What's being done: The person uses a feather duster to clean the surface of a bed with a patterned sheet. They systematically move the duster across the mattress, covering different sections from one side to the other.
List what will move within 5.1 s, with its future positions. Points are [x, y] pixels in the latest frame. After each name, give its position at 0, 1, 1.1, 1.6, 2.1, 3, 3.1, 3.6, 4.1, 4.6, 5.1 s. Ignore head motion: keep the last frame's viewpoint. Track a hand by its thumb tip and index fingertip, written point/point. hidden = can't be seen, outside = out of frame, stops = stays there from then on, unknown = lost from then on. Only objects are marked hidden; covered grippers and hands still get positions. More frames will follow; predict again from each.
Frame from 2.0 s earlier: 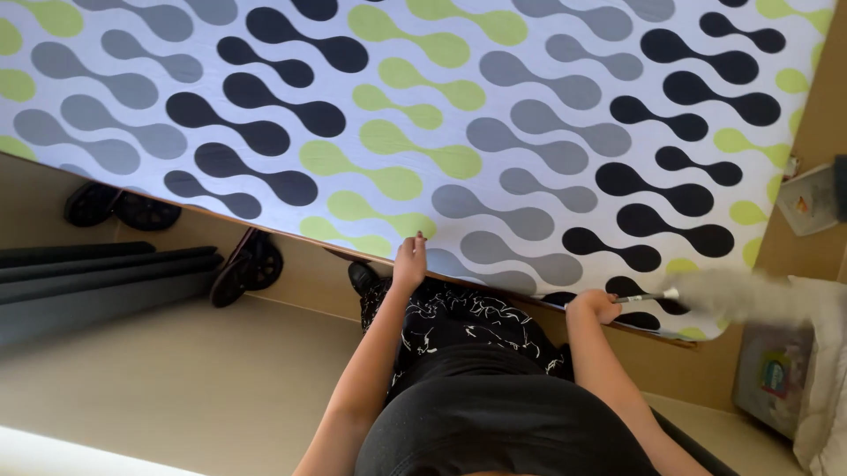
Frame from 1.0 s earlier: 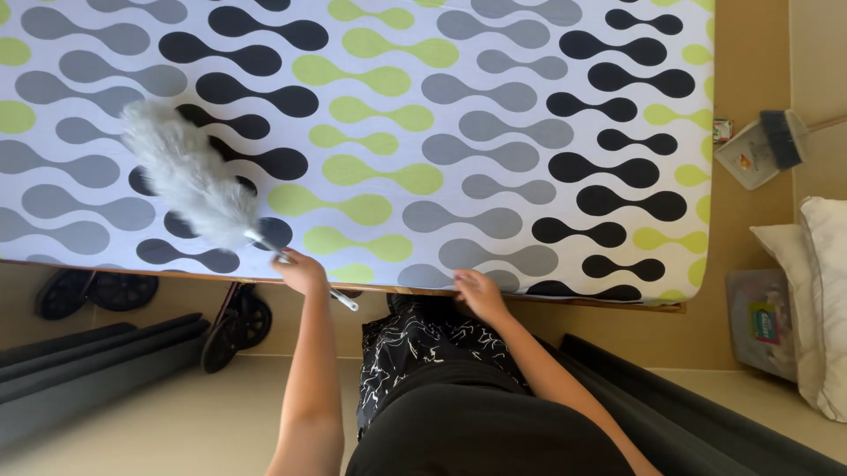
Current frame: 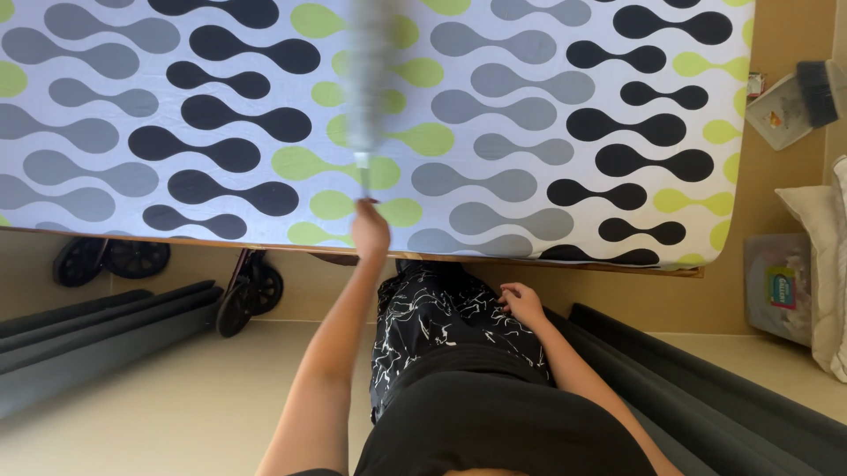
gray feather duster: [365, 103] [362, 102] [282, 125] [528, 258] [203, 244] [411, 218] [293, 242] [229, 289] [393, 213] [244, 337] [269, 234]
left hand: [370, 204]/[374, 202] [376, 204]/[382, 195] [337, 208]/[344, 205] [435, 284]/[433, 281] [278, 287]/[285, 286] [364, 302]/[362, 303] [329, 323]/[337, 321] [314, 333]/[321, 327] [388, 306]/[395, 311] [318, 324]/[337, 318] [373, 266]/[388, 258]
right hand: [506, 291]/[501, 286] [520, 299]/[515, 295] [518, 298]/[514, 294] [505, 298]/[502, 293] [526, 304]/[522, 302] [484, 266]/[482, 265] [487, 263]/[484, 261] [449, 256]/[445, 257] [422, 268]/[415, 268] [418, 258]/[411, 262] [400, 264]/[408, 282]

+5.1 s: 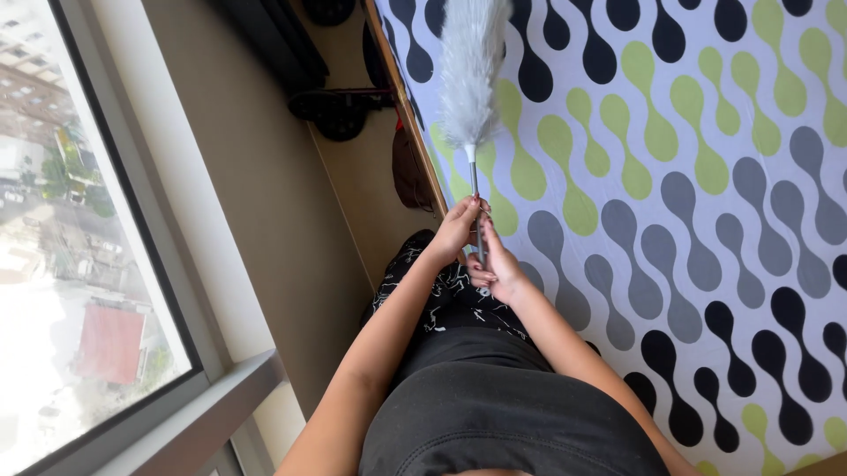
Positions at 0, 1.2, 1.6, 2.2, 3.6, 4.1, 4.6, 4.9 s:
gray feather duster: [470, 95] [334, 185] [642, 128] [431, 90] outside [562, 194] outside [699, 427]
left hand: [476, 200]/[487, 211] [414, 229]/[412, 228] [407, 229]/[406, 223] [380, 207]/[388, 210] [445, 244]/[443, 249] [469, 267]/[466, 272] [508, 345]/[502, 312] [530, 380]/[542, 334]
right hand: [490, 223]/[470, 238] [438, 244]/[430, 229] [569, 226]/[582, 212] [499, 219]/[498, 197] [545, 437]/[539, 428] [518, 316]/[519, 311] outside [582, 475]/[584, 468]

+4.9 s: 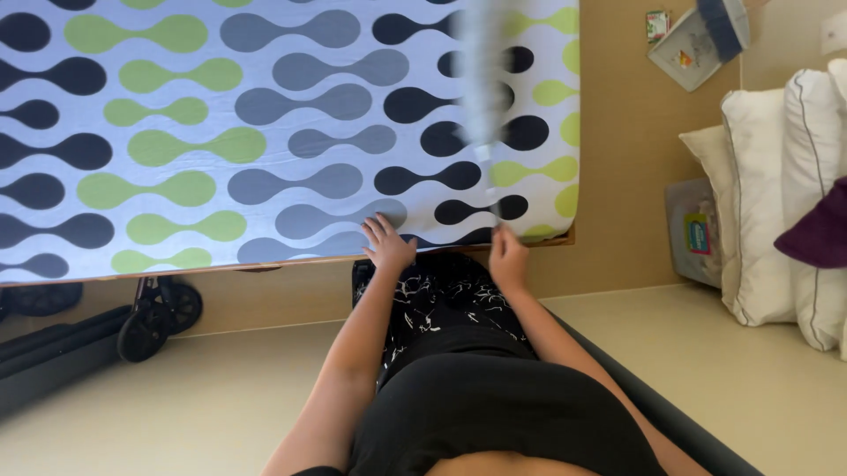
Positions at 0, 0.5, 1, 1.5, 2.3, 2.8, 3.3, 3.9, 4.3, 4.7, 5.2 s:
gray feather duster: [483, 99] [600, 94] [407, 111] [629, 74] [700, 20] [536, 142] [661, 36] outside outside outside outside
left hand: [415, 239]/[374, 213] [407, 231]/[371, 205] [409, 226]/[387, 216] [430, 226]/[394, 221] [522, 218]/[478, 204] [519, 208]/[478, 201] [620, 138]/[583, 134] [616, 131]/[583, 127] [582, 40]/[568, 61] outside/[533, 28] [545, 8]/[541, 23]
right hand: [496, 233]/[496, 225] [557, 205]/[549, 211] [496, 219]/[493, 209] [656, 197]/[643, 193] [685, 148]/[674, 147] [681, 199]/[668, 200] [767, 131]/[752, 127] [796, 26]/[787, 35] outside/[759, 4] outside outside

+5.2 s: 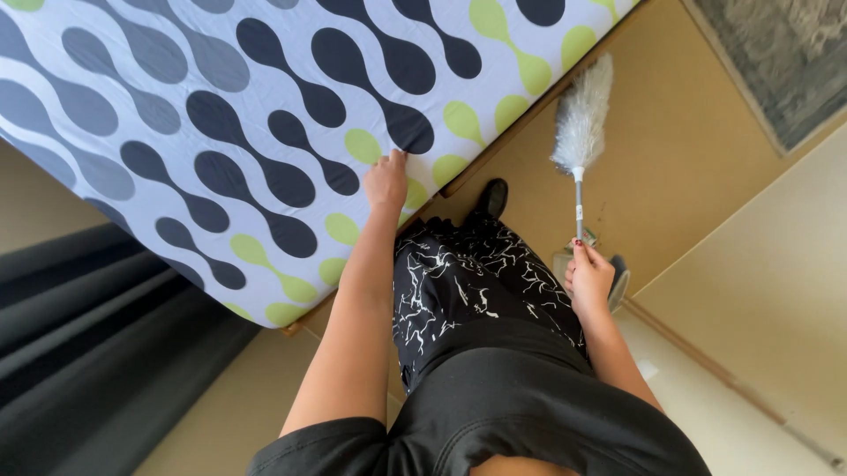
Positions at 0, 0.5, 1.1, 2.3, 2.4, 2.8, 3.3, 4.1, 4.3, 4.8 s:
gray feather duster: [581, 132] [674, 22] [371, 302] [327, 303] [319, 298] [693, 1] [489, 32] outside outside [453, 84]
left hand: [405, 156]/[395, 163] [417, 259]/[422, 265] [418, 287]/[415, 292] [433, 258]/[430, 258] [433, 256]/[429, 250] [436, 239]/[418, 236] [507, 172]/[483, 171] [538, 112]/[533, 111] [528, 94]/[499, 77] [515, 130]/[477, 122]
right hand: [578, 244]/[570, 242] [650, 177]/[641, 169] [511, 289]/[500, 282] [480, 287]/[469, 276] [481, 283]/[468, 274] [648, 147]/[637, 148] [615, 127]/[606, 120] [772, 57]/[752, 66] [742, 48]/[727, 51] [615, 68]/[607, 70]

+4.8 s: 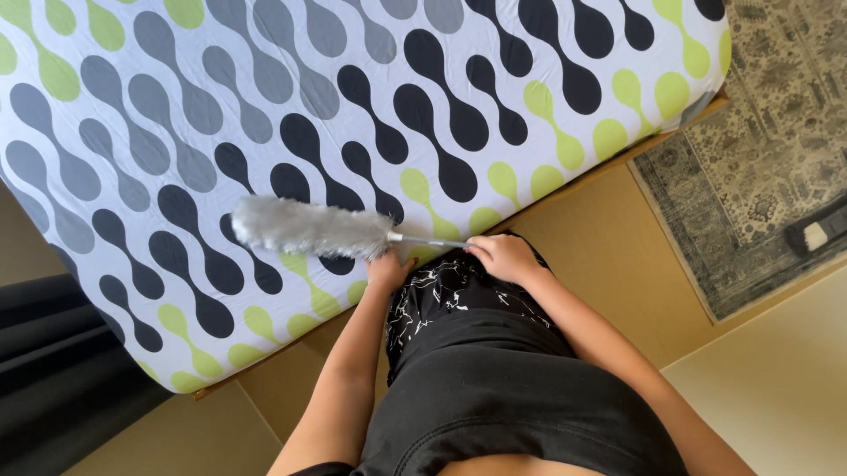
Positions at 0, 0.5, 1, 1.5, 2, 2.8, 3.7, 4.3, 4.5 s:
gray feather duster: [337, 231] [758, 75] [451, 163] outside [474, 110] outside outside [435, 121] [398, 124]
left hand: [416, 262]/[391, 245] [428, 209]/[378, 205] [516, 198]/[477, 185] [526, 198]/[480, 170] [517, 205]/[478, 172] [514, 205]/[480, 168] [513, 206]/[476, 170] [504, 169]/[503, 169] [453, 178]/[448, 190]
right hand: [471, 250]/[469, 247] [673, 162]/[663, 162] [588, 173]/[580, 171] [699, 104]/[687, 108] [614, 148]/[604, 143] [668, 124]/[659, 120] [734, 110]/[719, 110] [553, 203]/[539, 211] [539, 222]/[526, 227]

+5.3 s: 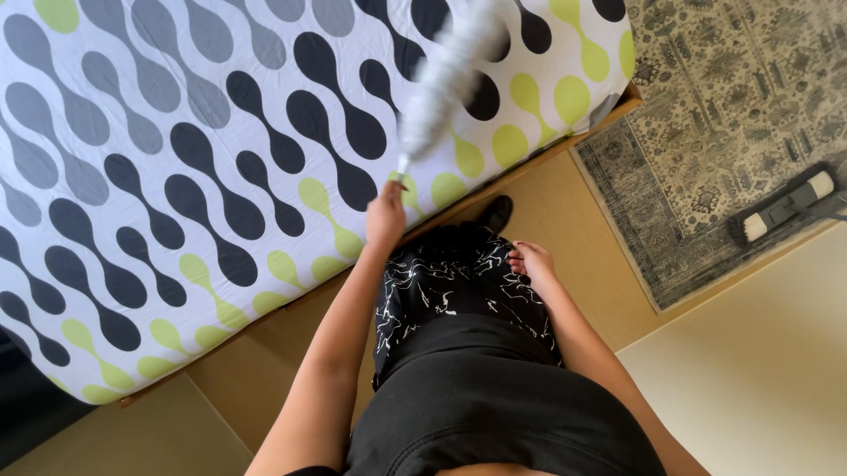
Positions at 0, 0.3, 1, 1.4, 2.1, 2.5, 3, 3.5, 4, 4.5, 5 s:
gray feather duster: [434, 106] [467, 114] [463, 103] [578, 169] [346, 115] [447, 63] [492, 34] [559, 22] [560, 19] outside outside
left hand: [406, 192]/[408, 191] [427, 189]/[427, 192] [488, 188]/[494, 190] [508, 197]/[497, 205] [407, 169]/[417, 169] [444, 149]/[450, 158] [514, 133]/[513, 131] [600, 101]/[603, 102] [631, 51]/[638, 46] [600, 26]/[590, 34] [592, 43]/[554, 42]
right hand: [519, 243]/[514, 243] [539, 240]/[534, 240] [632, 229]/[625, 227] [615, 218]/[608, 218] [597, 193]/[591, 194] [597, 181]/[590, 182] [631, 145]/[622, 148] [710, 82]/[697, 88] [701, 36]/[685, 66] outside outside

